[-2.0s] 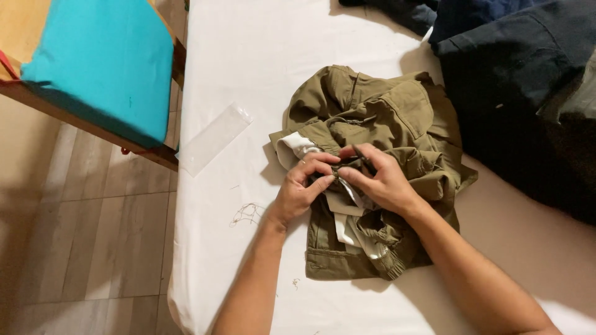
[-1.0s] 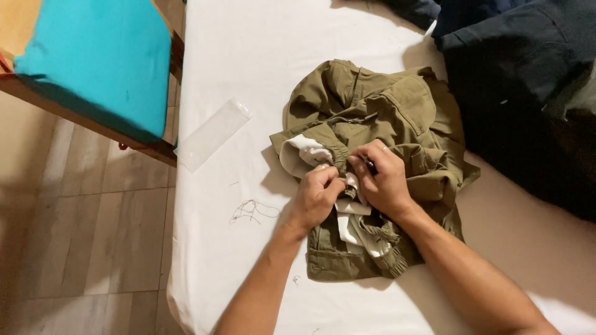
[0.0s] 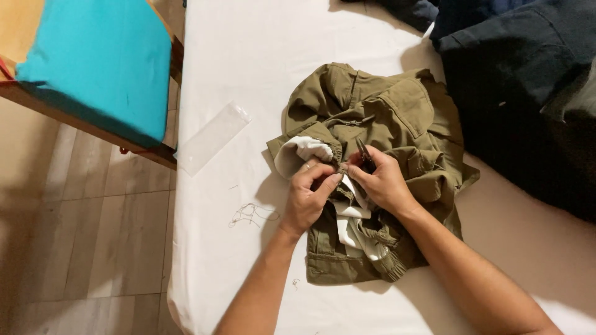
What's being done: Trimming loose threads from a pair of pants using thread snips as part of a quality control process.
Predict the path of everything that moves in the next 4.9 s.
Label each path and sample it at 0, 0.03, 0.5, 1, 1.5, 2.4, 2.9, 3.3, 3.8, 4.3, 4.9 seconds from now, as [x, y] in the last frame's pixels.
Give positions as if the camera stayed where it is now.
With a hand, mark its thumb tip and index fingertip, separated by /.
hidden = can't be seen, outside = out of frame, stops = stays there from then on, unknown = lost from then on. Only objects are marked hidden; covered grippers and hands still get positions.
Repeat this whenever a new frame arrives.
black thread snips: [366, 158] [366, 158] [361, 170] [349, 179] [355, 182] [356, 182] [355, 182] [354, 182] [353, 181] [374, 161] [376, 156]
right hand: [345, 166]/[348, 160] [345, 165]/[349, 160] [345, 172]/[343, 163] [349, 165]/[342, 188] [348, 164]/[351, 188] [348, 167]/[353, 190] [353, 168]/[358, 190] [350, 168]/[354, 189] [346, 165]/[352, 185] [350, 160]/[349, 159] [362, 150]/[363, 151]

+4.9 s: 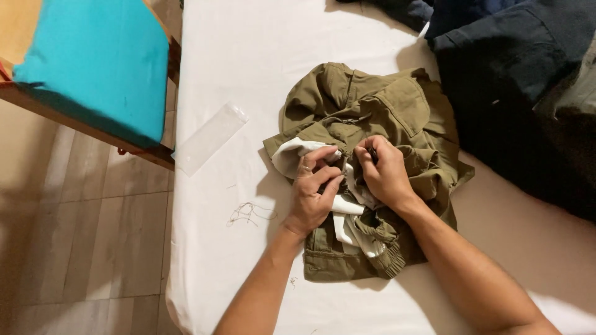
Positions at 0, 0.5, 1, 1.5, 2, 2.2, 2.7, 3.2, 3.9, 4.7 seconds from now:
black thread snips: [372, 155] [361, 169] [357, 169] [344, 181] [346, 178] [346, 178] [345, 177] [348, 179] [362, 161] [382, 154]
left hand: [342, 175]/[341, 177] [329, 171]/[320, 174] [333, 174]/[328, 175] [330, 174]/[327, 175] [330, 175]/[327, 175] [331, 176]/[327, 175] [332, 175]/[328, 175] [331, 176]/[327, 176] [334, 181]/[331, 178] [330, 165]/[327, 171]
right hand: [359, 149]/[360, 150] [342, 163]/[343, 164] [343, 168]/[346, 163] [342, 173]/[345, 194] [341, 166]/[346, 191] [340, 165]/[345, 191] [342, 166]/[349, 188] [344, 166]/[346, 183] [350, 156]/[351, 156] [386, 125]/[367, 131]

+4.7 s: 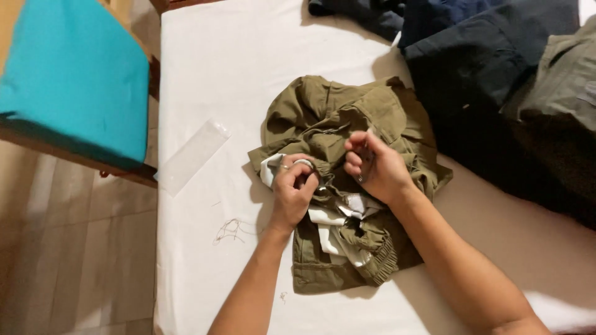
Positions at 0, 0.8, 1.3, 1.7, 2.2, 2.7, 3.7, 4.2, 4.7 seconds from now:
black thread snips: [365, 160] [374, 151] [368, 156] [361, 158] [361, 158] [361, 158] [358, 159] stops
left hand: [315, 174]/[312, 180] [315, 176]/[314, 183] [363, 205]/[349, 163] [375, 203]/[361, 181] [365, 199]/[352, 177] [359, 199]/[354, 173] [362, 199]/[353, 168] [365, 201]/[355, 176] [357, 201]/[353, 190]
right hand: [367, 132]/[349, 138] [433, 113]/[345, 115] [428, 120]/[338, 121] [422, 124]/[334, 124] [419, 123]/[333, 124] [416, 122]/[332, 126] [415, 123]/[330, 128] [411, 125]/[327, 131] [409, 125]/[326, 132]

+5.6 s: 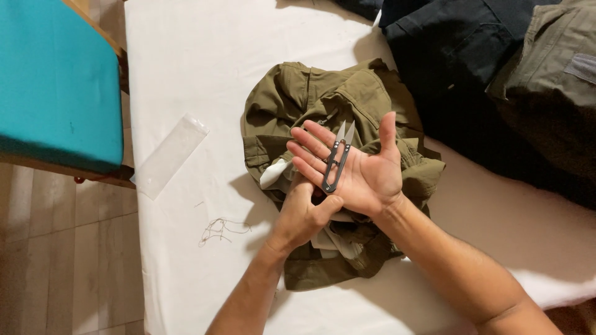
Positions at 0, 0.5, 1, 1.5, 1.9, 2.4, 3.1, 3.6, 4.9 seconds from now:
black thread snips: [338, 157] [339, 156] [339, 156] [334, 162] [333, 163] [332, 163] [331, 164] [334, 163] [329, 167]
left hand: [337, 198]/[340, 166] [348, 199]/[340, 171] [345, 197]/[338, 190] [339, 179]/[332, 199] [331, 182]/[336, 193] [335, 183]/[343, 179] [331, 184]/[344, 167] [332, 185]/[334, 193] [285, 149]/[308, 151]
right hand: [392, 113]/[305, 125] [392, 114]/[305, 125] [400, 114]/[307, 121] [397, 120]/[305, 124] [393, 118]/[304, 126] [394, 119]/[303, 128] [391, 119]/[303, 129] [393, 118]/[302, 129] [375, 121]/[295, 141]

